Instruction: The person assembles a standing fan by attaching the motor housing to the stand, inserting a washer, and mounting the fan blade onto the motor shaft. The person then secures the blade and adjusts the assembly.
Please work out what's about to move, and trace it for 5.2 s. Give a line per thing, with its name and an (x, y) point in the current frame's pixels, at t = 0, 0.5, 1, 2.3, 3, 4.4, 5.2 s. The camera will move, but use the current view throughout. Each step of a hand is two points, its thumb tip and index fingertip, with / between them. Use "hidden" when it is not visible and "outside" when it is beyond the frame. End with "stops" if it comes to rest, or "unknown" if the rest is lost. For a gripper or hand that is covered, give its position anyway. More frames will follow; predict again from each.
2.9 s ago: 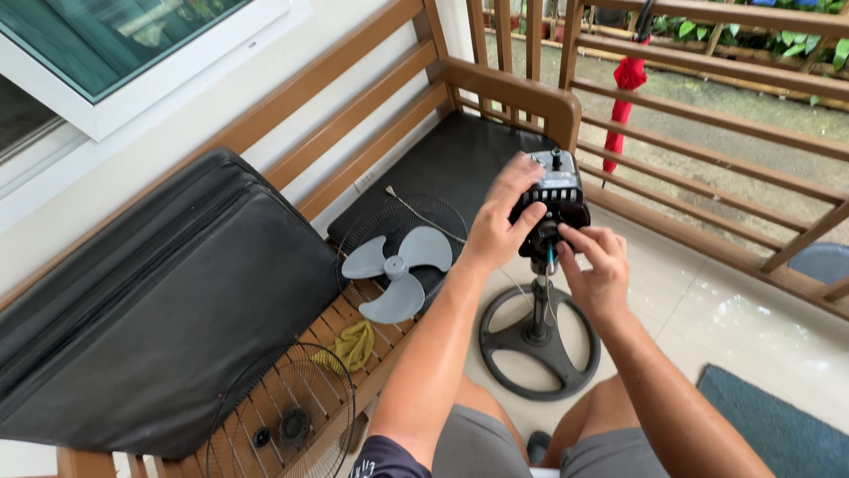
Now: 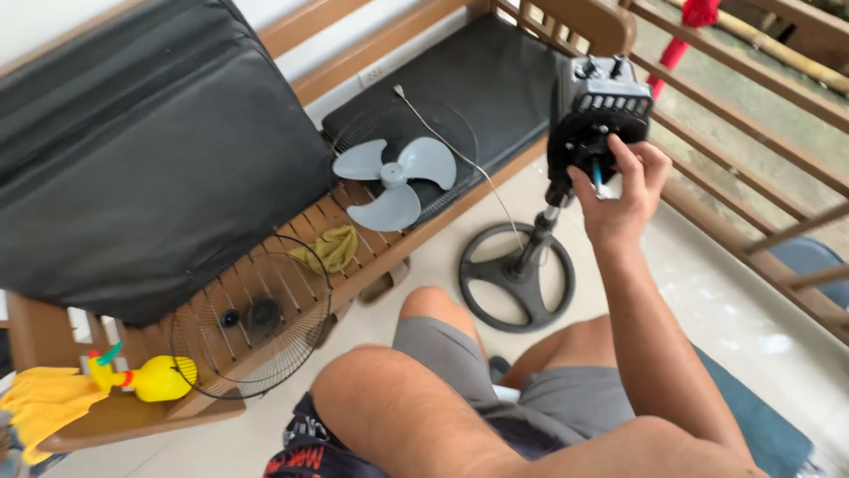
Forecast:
black fan motor housing on stand: (601, 117) (591, 132) (605, 124) (598, 120) stops
black plastic lock nut: (596, 162) (587, 180) (599, 168) (588, 168) stops
right hand: (570, 174)/(608, 141) (574, 191)/(611, 158) (573, 177)/(612, 144) (574, 180)/(602, 151) (574, 176)/(596, 149) (565, 178)/(606, 143) (568, 191)/(605, 147)

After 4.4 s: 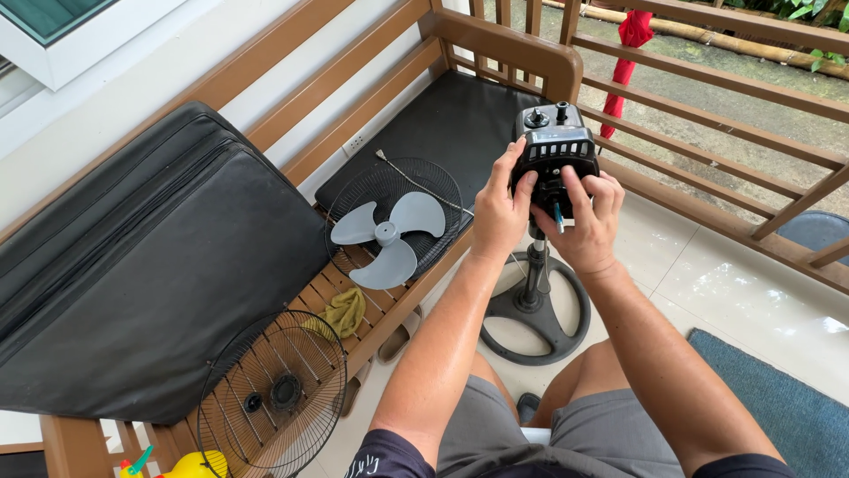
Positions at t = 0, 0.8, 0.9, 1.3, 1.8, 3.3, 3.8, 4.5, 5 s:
right hand: (538, 207)/(564, 172) (542, 220)/(563, 176) (529, 215)/(568, 177) (535, 214)/(569, 179) (527, 212)/(566, 182) (541, 215)/(570, 182) (525, 216)/(569, 185) (537, 214)/(556, 184) (540, 214)/(548, 188)

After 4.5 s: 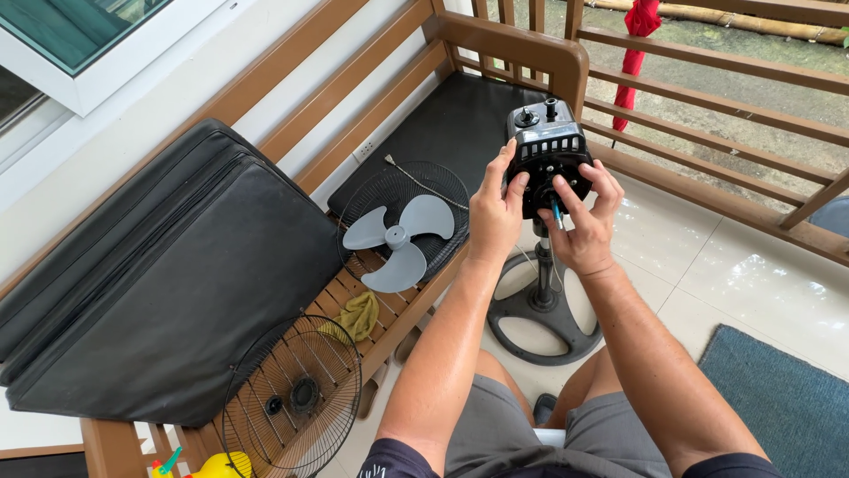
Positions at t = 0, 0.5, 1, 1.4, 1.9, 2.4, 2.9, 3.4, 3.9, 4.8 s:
right hand: (541, 210)/(557, 180) (544, 210)/(550, 185) (538, 210)/(566, 183) (531, 208)/(565, 180) (540, 208)/(557, 179) (537, 215)/(568, 179) (531, 212)/(576, 182) stops

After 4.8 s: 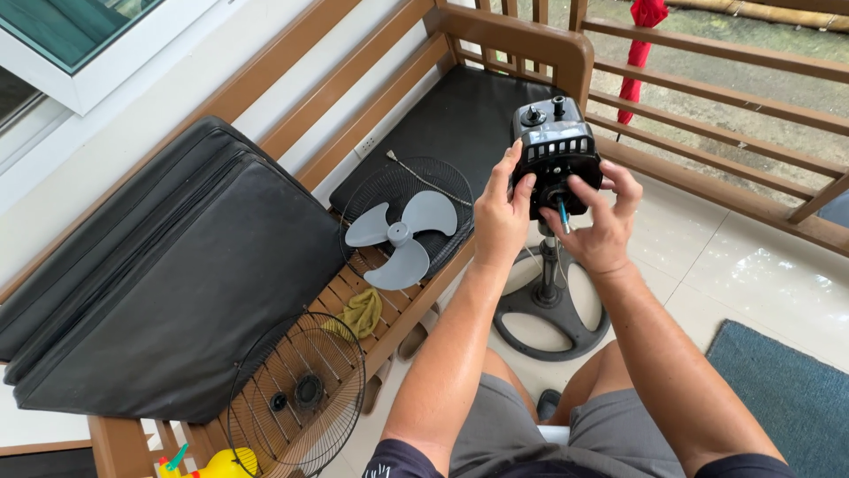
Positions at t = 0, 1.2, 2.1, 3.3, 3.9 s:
right hand: (540, 209)/(580, 183) (538, 215)/(584, 185) (540, 204)/(576, 178) (559, 210)/(569, 182) (543, 208)/(584, 182)

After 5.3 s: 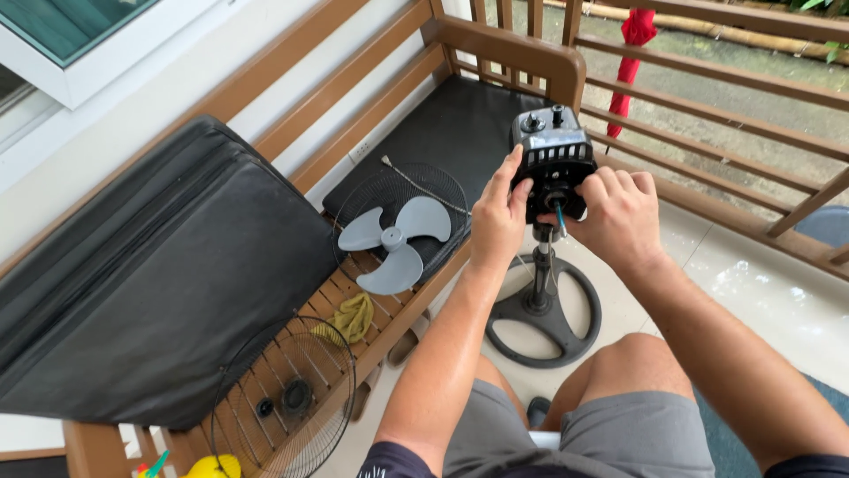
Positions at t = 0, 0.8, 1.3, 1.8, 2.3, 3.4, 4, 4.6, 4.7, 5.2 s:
right hand: (549, 215)/(580, 191) (537, 217)/(573, 187) (547, 212)/(579, 203) (575, 212)/(560, 181) (531, 211)/(576, 205) (549, 215)/(564, 179) (554, 213)/(579, 187) (559, 212)/(580, 190) (555, 210)/(579, 192) (529, 207)/(574, 210)

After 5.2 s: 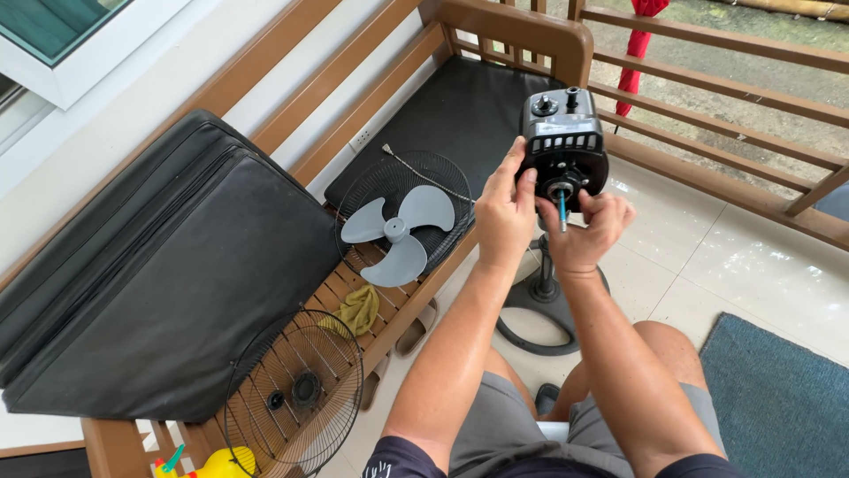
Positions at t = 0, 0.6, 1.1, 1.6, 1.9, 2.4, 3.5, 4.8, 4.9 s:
left hand: (528, 170)/(521, 140) (516, 179)/(521, 142) (520, 182)/(521, 144) (523, 184)/(520, 144) (522, 185)/(520, 146) (523, 184)/(520, 145) (525, 177)/(515, 143) (539, 149)/(529, 126) (542, 150)/(531, 128)
right hand: (534, 200)/(581, 203) (583, 205)/(572, 171) (581, 206)/(560, 175) (569, 208)/(582, 177) (568, 207)/(589, 180) (573, 208)/(587, 174) (558, 198)/(583, 181) (543, 199)/(563, 175) (546, 200)/(563, 175)

